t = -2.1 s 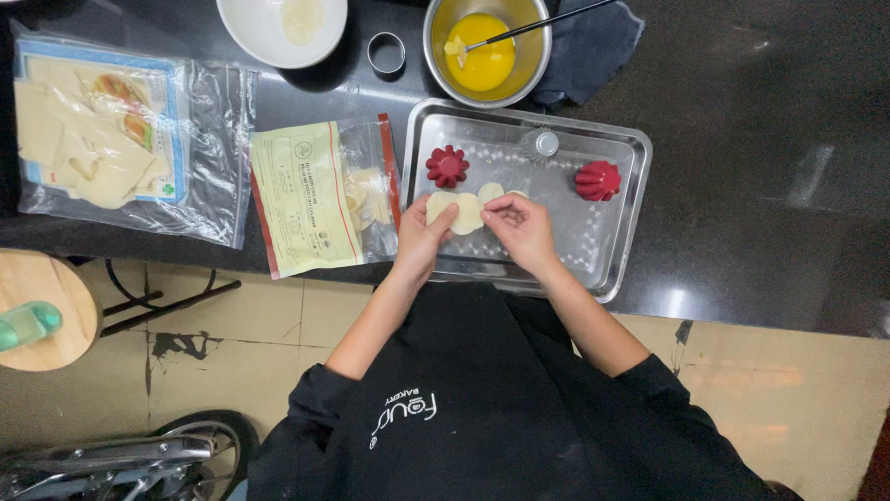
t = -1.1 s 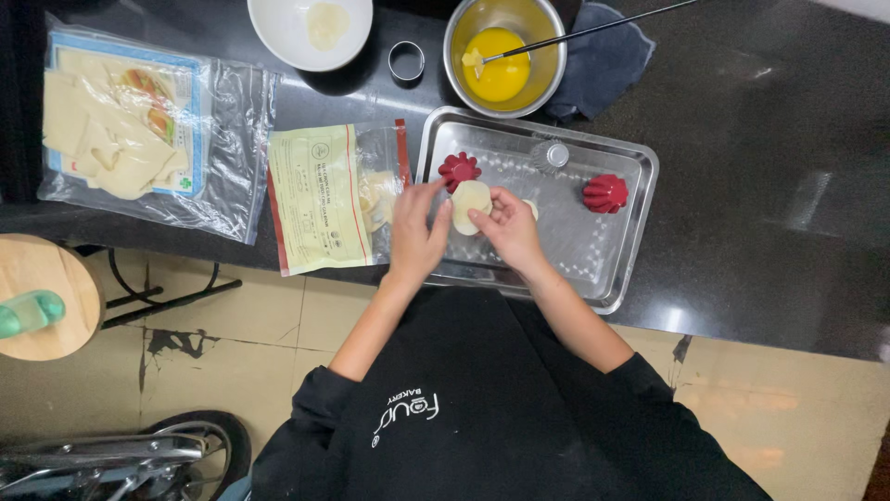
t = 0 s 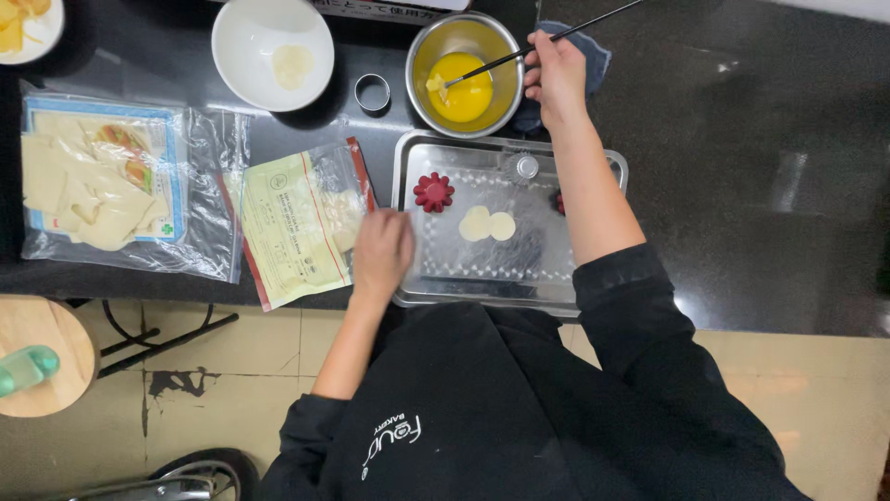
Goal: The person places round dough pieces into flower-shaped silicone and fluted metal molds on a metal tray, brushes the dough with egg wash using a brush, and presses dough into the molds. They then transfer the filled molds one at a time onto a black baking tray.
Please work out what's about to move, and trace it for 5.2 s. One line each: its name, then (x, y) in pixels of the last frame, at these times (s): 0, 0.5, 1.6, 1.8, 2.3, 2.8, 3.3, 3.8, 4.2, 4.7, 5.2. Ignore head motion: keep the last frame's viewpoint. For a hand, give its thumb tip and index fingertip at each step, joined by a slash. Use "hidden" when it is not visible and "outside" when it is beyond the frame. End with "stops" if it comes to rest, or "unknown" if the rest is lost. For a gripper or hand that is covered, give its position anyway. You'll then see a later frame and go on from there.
black-handled pastry brush: (535, 47) (537, 110) (467, 145) stops
round dough piece: hidden hidden (472, 251) (473, 255) (484, 243) (494, 254) stops
round dough piece: hidden (480, 224) (471, 251) (473, 254) (462, 255) hidden hidden hidden hidden (443, 262) (443, 262)
round dough piece: hidden hidden (488, 217) (488, 217) (488, 217) (484, 217) (478, 219) (486, 220) (488, 218) (498, 213) (508, 223)
left hand: (408, 226)/(404, 215) (473, 233)/(467, 225) (460, 252)/(462, 250) (464, 251)/(466, 252) (447, 250)/(440, 251) (469, 221)/(460, 208) (460, 217)/(458, 216) (452, 239)/(458, 214) (466, 255)/(461, 216) (491, 230)/(492, 214) (495, 228)/(499, 221)
right hand: (540, 27)/(531, 32) (531, 116)/(529, 99) (467, 260)/(464, 247) (475, 255)/(473, 243) (492, 240)/(492, 241) (479, 220)/(482, 202) (471, 232)/(474, 229) (490, 224)/(498, 210) (485, 227)/(496, 208) (497, 223)/(502, 200) (504, 229)/(512, 201)

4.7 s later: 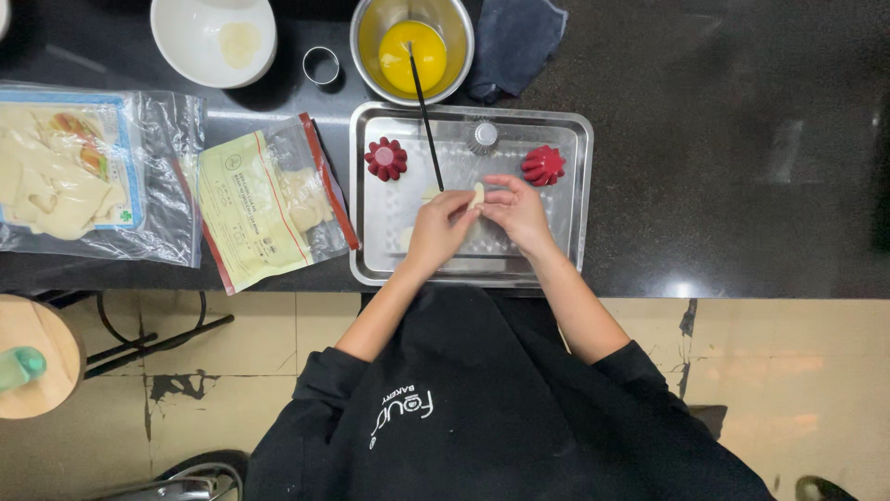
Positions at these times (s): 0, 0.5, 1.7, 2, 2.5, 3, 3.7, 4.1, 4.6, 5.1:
black-handled pastry brush: (426, 116) (426, 116) (426, 116) (426, 116) (426, 116) (403, 118) (538, 100) (569, 110) (562, 89) (568, 174)
round dough piece: (478, 195) (489, 204) stops
round dough piece: (476, 198) (486, 207) (459, 187) (477, 189) (498, 237) (528, 265) (458, 195) (453, 185) stops
left hand: (473, 213)/(473, 197) (478, 212)/(482, 206) (461, 197)/(453, 195) (472, 195)/(471, 189) (488, 251)/(493, 237) (515, 296)/(523, 278) (453, 190)/(447, 191) (447, 189)/(440, 186) (424, 216)/(421, 216) (427, 213)/(417, 209)
right hand: (481, 208)/(485, 184) (487, 212)/(494, 184) (502, 223)/(506, 215) (504, 176)/(504, 170) (434, 158)/(408, 117) (410, 157)/(399, 140) (544, 104)/(535, 102) (576, 117)/(565, 114) (576, 82)/(567, 86) (574, 177)/(569, 173)

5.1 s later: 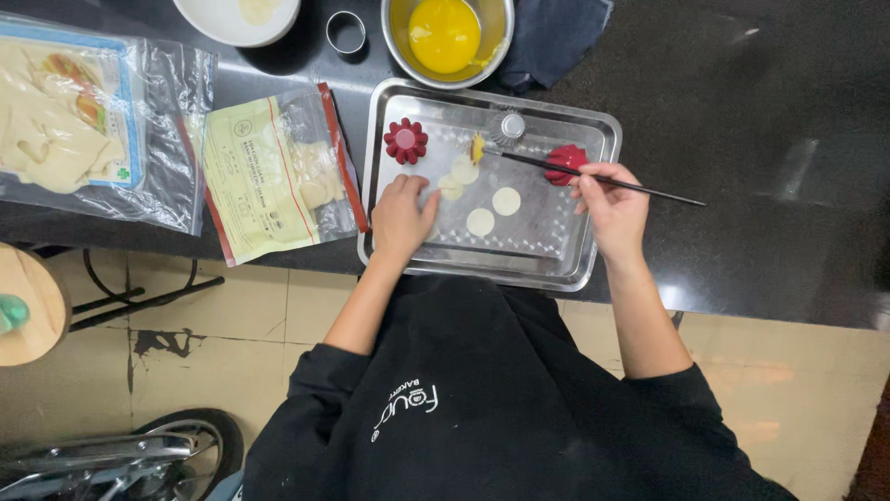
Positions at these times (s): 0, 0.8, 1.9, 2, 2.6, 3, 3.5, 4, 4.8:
black-handled pastry brush: (587, 174) (581, 230) (556, 245) (570, 248) (577, 236) (550, 230) (509, 226) (539, 200) (548, 193)
left hand: (434, 195)/(424, 190) (424, 206)/(412, 202) (420, 214)/(411, 213) (420, 215)/(411, 213) (417, 227)/(410, 223) (409, 220)/(401, 220) (414, 223)/(404, 224) (433, 201)/(423, 197) (436, 192)/(424, 193)
right hand: (589, 176)/(584, 171) (572, 226)/(571, 222) (560, 243)/(557, 242) (564, 245)/(561, 244) (573, 232)/(571, 234) (544, 223)/(539, 227) (503, 223)/(504, 224) (530, 194)/(528, 199) (538, 185)/(537, 191)

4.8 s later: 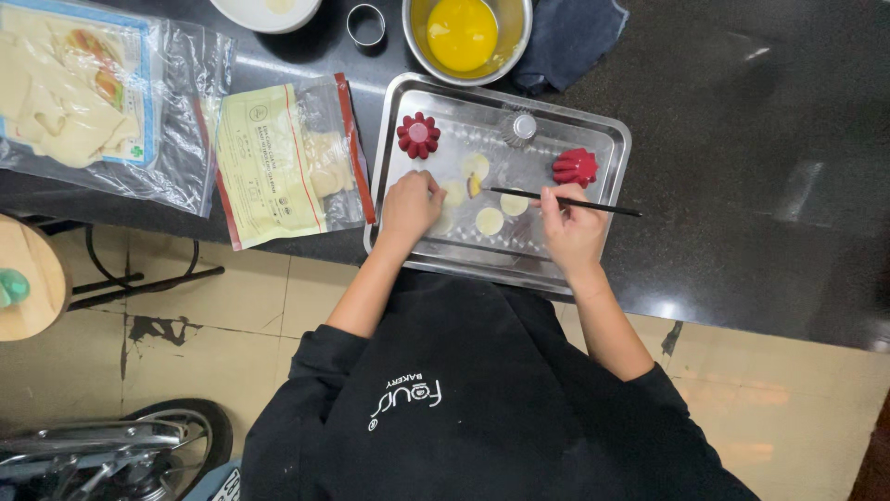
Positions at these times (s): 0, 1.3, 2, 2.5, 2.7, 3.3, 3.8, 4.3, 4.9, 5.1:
black-handled pastry brush: (553, 199) (554, 174) (543, 220) (551, 207) (544, 230) (523, 228) (617, 216) (561, 56) (558, 203) (562, 206)
left hand: (442, 193)/(430, 193) (435, 198)/(435, 196) (438, 196)/(445, 175) (452, 221)/(446, 191) (453, 192)/(458, 176) (470, 159)/(470, 155) (441, 228)/(434, 219) (440, 230)/(445, 215) (450, 250)/(452, 232) (447, 248)/(450, 227)
right hand: (544, 190)/(543, 196) (545, 166)/(545, 173) (513, 209)/(524, 194) (525, 196)/(531, 190) (513, 223)/(516, 208) (489, 229)/(488, 217) (603, 203)/(603, 196) (541, 47)/(539, 52) (551, 197)/(552, 199) (553, 195)/(552, 197)

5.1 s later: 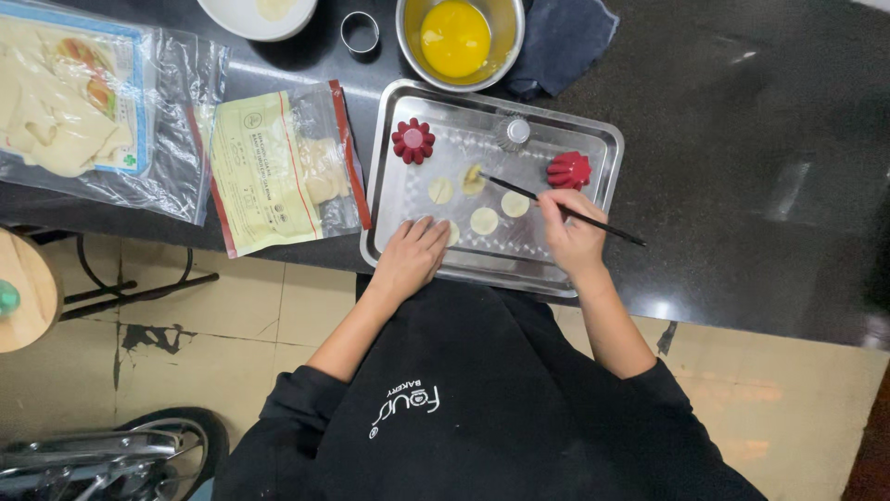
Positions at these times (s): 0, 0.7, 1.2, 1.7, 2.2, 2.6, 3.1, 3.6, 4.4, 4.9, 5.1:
black-handled pastry brush: (556, 209) (528, 229) (578, 259) (596, 240) (581, 267) (510, 290) (636, 265) (614, 212) stops
creased round dough piece: (441, 189) (441, 189) (454, 190) (436, 199) (413, 178) (417, 183) (412, 200) stops
fluted metal mold: (516, 132) (516, 132) (516, 132) (516, 132) (516, 132) (516, 132) (516, 132) (516, 132) (508, 144) (505, 201) (510, 206)
left hand: (443, 252)/(445, 230) (426, 231)/(425, 214) (429, 223)/(443, 196) (427, 209)/(424, 196) (406, 195)/(406, 171) (413, 190)/(412, 185) (418, 160)/(395, 120) (434, 153)/(420, 111) (504, 163)/(499, 123) (477, 194)/(493, 199) (481, 198)/(500, 199)
right hand: (548, 198)/(546, 200) (526, 209)/(527, 212) (558, 242)/(559, 245) (577, 232)/(577, 233) (559, 253)/(555, 249) (504, 274)/(504, 269) (614, 277)/(613, 267) (559, 235)/(561, 217) (507, 214)/(509, 210) (514, 208)/(521, 204) (518, 209)/(527, 203)

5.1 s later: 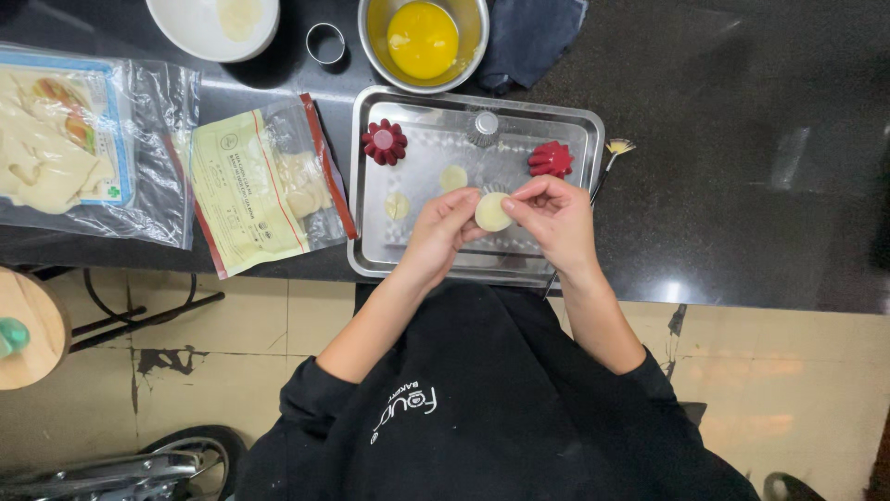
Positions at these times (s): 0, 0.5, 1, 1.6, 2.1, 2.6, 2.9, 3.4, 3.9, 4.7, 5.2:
round dough piece: (492, 212) (498, 218) (499, 234) (499, 238) (471, 230) (441, 216) (450, 227) (458, 231) hidden hidden hidden
round dough piece: (453, 180) (453, 180) (453, 180) (453, 180) (453, 180) (453, 180) (453, 180) (453, 180) (453, 180) (461, 178) (450, 234)
fluted metal mold: (492, 203) (496, 216) (497, 229) (496, 234) (470, 229) (441, 214) (450, 223) (456, 229) (477, 260) (404, 197) (408, 186)
fluted metal mold: (484, 127) (484, 127) (484, 127) (484, 127) (484, 127) (496, 132) (525, 140) (523, 214) (479, 250) (403, 200) (406, 188)
left hand: (470, 196)/(489, 195) (471, 205)/(493, 203) (490, 234)/(498, 216) (497, 247)/(501, 220) (471, 236)/(472, 210) (430, 222)/(442, 199) (455, 236)/(452, 207) (460, 240)/(460, 210) (499, 276)/(495, 250) (391, 202)/(399, 195) (396, 186)/(406, 184)
right hand: (508, 204)/(517, 197) (492, 230)/(502, 197) (512, 235)/(507, 204) (512, 233)/(508, 205) (494, 144)/(510, 110) (482, 152)/(499, 114) (510, 163)/(530, 119) (506, 242)/(534, 179) (489, 283)/(500, 218) (465, 186)/(470, 172) (468, 226)/(463, 222)

